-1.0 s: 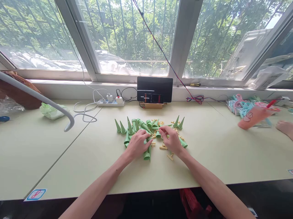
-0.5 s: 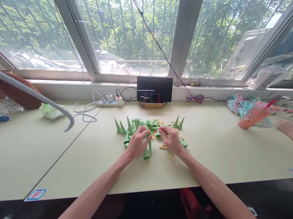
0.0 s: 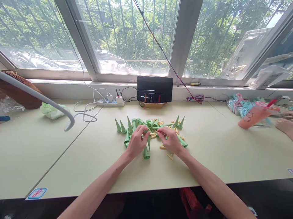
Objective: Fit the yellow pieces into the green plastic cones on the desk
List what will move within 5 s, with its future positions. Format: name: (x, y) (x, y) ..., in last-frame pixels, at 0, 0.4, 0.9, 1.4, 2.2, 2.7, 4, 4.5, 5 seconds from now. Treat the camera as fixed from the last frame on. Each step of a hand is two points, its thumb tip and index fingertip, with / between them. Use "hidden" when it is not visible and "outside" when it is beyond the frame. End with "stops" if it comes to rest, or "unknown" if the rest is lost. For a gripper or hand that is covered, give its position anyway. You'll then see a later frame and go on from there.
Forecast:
left hand: (149, 132)/(149, 133) (149, 133)/(149, 133) (151, 134)/(150, 134) (151, 134)/(151, 134) (154, 138)/(154, 132) stops

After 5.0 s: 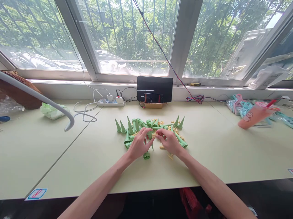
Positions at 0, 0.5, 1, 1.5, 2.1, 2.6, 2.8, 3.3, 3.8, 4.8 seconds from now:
right hand: (157, 135)/(155, 136) (156, 134)/(156, 137) (157, 133)/(160, 142) (155, 137)/(156, 137) (156, 135)/(162, 142) (154, 137)/(163, 143) (154, 137)/(163, 144) (154, 138)/(156, 140) (156, 136)/(161, 143) (156, 136)/(156, 138)

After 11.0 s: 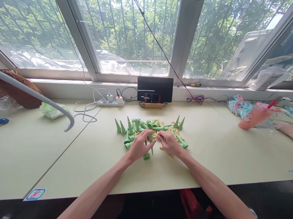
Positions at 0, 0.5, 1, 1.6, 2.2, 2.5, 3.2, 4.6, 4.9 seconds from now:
green plastic cone: (151, 141) (151, 139) (151, 139) (151, 140) (151, 140) (150, 140) (153, 133) (191, 114) (187, 114)
left hand: (155, 140)/(155, 134) (154, 139)/(154, 133) (154, 139)/(154, 133) (155, 140)/(154, 134) (154, 140)/(154, 134) (154, 140)/(155, 135) (149, 130)/(150, 126) (155, 140)/(157, 140) (155, 140)/(156, 141)
right hand: (158, 136)/(160, 141) (158, 136)/(157, 139) (157, 136)/(157, 138) (158, 137)/(158, 139) (157, 136)/(158, 140) (157, 136)/(158, 140) (156, 137)/(156, 134) (197, 111)/(194, 113) (193, 111)/(190, 113)

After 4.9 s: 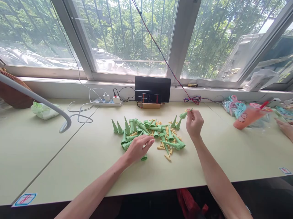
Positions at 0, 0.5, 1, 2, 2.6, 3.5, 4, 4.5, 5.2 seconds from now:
green plastic cone: (174, 145) (174, 145) (174, 145) (174, 145) (174, 145) (170, 143) (168, 141) (160, 139) (155, 139)
left hand: (153, 140)/(154, 141) (153, 141)/(154, 141) (153, 141)/(154, 142) (153, 141)/(155, 142) (149, 136)/(150, 139) (149, 135)/(149, 139) (150, 136)/(151, 140) (155, 144)/(154, 139) (153, 144)/(156, 138)
right hand: (190, 111)/(187, 113) (185, 112)/(183, 115) (186, 111)/(185, 116) (185, 112)/(185, 117) (167, 126)/(167, 129) (159, 138)/(163, 141) (163, 128)/(166, 133) (166, 127)/(167, 132) (162, 130)/(162, 134)

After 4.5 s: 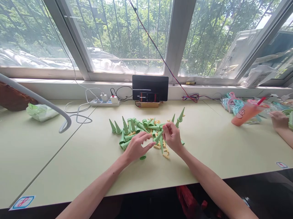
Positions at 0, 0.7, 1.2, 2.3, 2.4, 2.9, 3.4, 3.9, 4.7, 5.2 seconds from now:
green plastic cone: (158, 137) (154, 138) (158, 133) (182, 126) stops
green plastic cone: (169, 134) (169, 134) (169, 134) (169, 134) (169, 134) (169, 134) (168, 132) (168, 133) (157, 127) (146, 133)
left hand: (154, 143)/(153, 138) (152, 143)/(154, 137) (152, 140)/(153, 135) (151, 138)/(152, 137) (151, 138)/(152, 137) (151, 138)/(152, 138) (151, 138)/(152, 139) (151, 138)/(152, 139) (150, 137)/(152, 137) (147, 134)/(145, 139)
right hand: (164, 126)/(165, 131) (160, 129)/(161, 133) (164, 127)/(163, 131) (187, 121)/(189, 121) (190, 121)/(191, 121) (171, 131)/(175, 136) (169, 134)/(169, 133) (167, 136)/(168, 132) (159, 134)/(159, 128) (151, 142)/(150, 134)

